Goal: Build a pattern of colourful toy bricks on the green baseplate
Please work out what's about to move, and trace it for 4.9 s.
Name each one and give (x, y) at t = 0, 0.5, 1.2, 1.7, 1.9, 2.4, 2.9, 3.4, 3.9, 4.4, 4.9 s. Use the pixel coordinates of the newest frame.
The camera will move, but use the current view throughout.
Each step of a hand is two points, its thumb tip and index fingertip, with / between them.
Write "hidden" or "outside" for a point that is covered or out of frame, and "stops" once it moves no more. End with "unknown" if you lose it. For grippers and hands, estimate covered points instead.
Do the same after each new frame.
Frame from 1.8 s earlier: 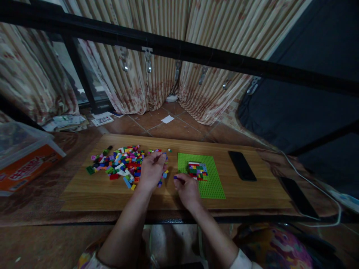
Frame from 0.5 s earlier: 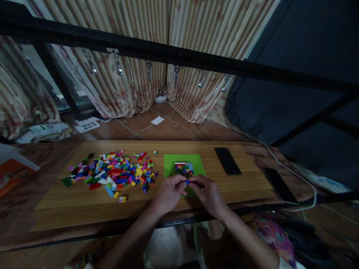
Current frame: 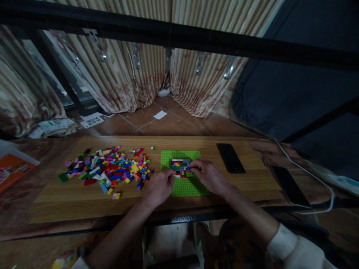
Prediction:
small blue brick: (188, 169) (180, 170) (175, 172) stops
left hand: (173, 177)/(177, 177) (167, 172)/(169, 173) (172, 172)/(173, 176) (172, 170)/(173, 175) (171, 170)/(173, 175) (156, 160)/(158, 166) (140, 173)/(148, 170) (142, 174)/(149, 172) (135, 172)/(142, 168) (131, 166)/(138, 161) (141, 168)/(141, 163)
right hand: (192, 169)/(189, 170) (184, 170)/(179, 171) (177, 171)/(176, 175) (177, 170)/(177, 175) (177, 170)/(177, 175) (196, 155)/(193, 154) (188, 165)/(186, 159) (189, 165)/(187, 161) stops

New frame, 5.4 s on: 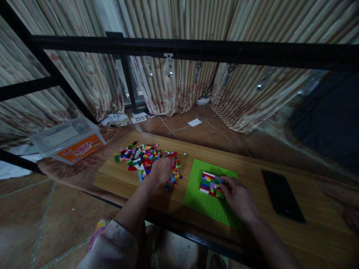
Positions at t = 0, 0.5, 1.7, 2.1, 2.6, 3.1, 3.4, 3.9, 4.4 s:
small pink brick: hidden (203, 174) (209, 186) (210, 186) stops
left hand: (169, 168)/(173, 168) (205, 173)/(204, 172) (204, 183)/(203, 174) (205, 183)/(204, 174) (209, 186)/(212, 185) (208, 186)/(212, 186) (209, 186)/(211, 186) (208, 184)/(209, 186) (205, 192)/(209, 186)
right hand: (222, 184)/(219, 179) (220, 182)/(216, 178) (212, 188)/(211, 186) (212, 187)/(211, 185) (213, 187)/(211, 184) (214, 187)/(211, 185) (214, 187)/(211, 185) (216, 185)/(215, 184) (216, 184)/(214, 185)

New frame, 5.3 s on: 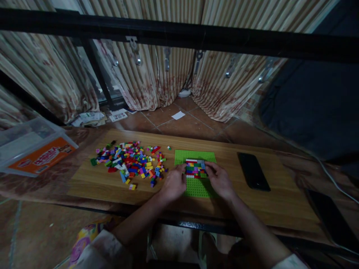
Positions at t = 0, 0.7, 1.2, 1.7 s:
left hand: (184, 176)/(189, 166) (153, 170)/(161, 169) (154, 171)/(161, 168) unknown

